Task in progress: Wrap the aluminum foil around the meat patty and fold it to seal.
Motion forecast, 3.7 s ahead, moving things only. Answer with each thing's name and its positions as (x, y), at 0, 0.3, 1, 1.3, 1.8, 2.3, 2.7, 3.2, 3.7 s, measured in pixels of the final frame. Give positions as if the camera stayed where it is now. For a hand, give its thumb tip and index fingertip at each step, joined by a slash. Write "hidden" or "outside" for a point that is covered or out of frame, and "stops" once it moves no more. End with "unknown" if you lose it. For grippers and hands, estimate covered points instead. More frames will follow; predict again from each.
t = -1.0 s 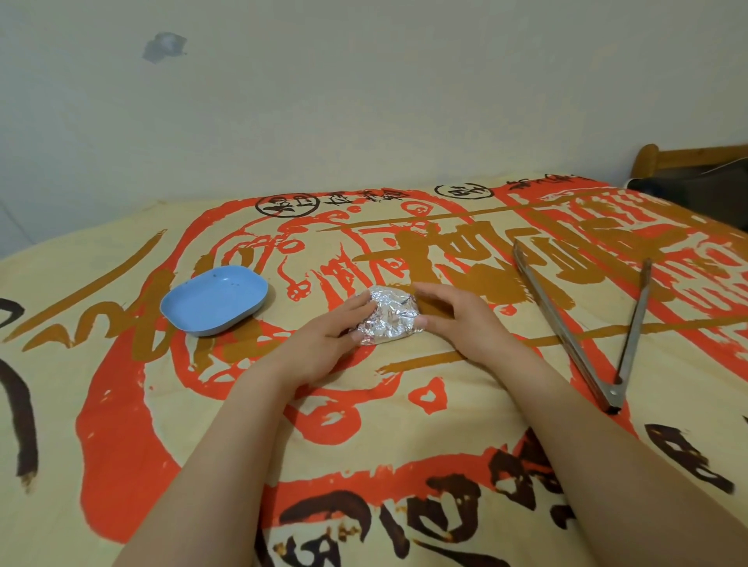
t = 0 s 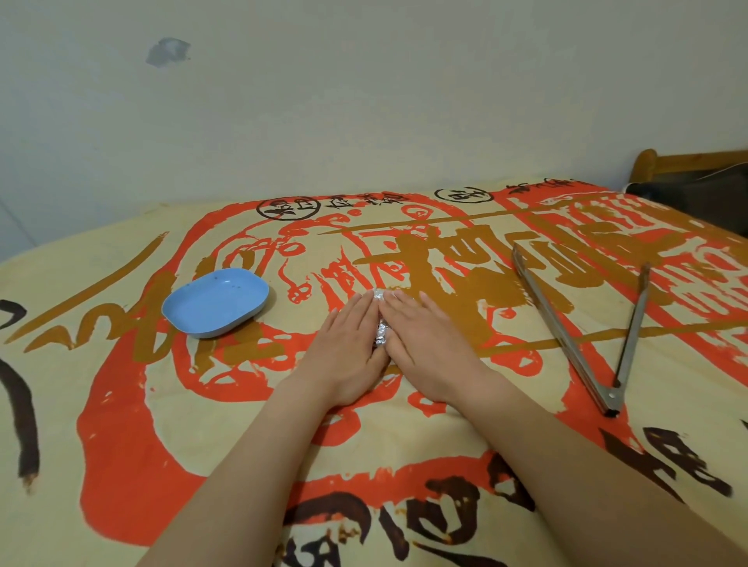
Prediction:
foil-wrapped meat patty: (382, 320) (383, 316) (380, 318) (391, 295) (386, 303) (381, 320) stops
left hand: (390, 334)/(382, 291) (390, 333)/(380, 289) (349, 304)/(340, 271) (354, 293)/(345, 255) (353, 296)/(345, 285) (375, 315)/(348, 292) (392, 323)/(365, 288) (390, 324)/(367, 290) (384, 315)/(371, 278)
right hand: (386, 326)/(379, 294) (382, 328)/(375, 302) (368, 347)/(376, 302) (407, 305)/(399, 284) (410, 293)/(414, 288) (403, 312)/(418, 324) (410, 313)/(412, 328) (398, 320)/(397, 283) (394, 313)/(386, 283)

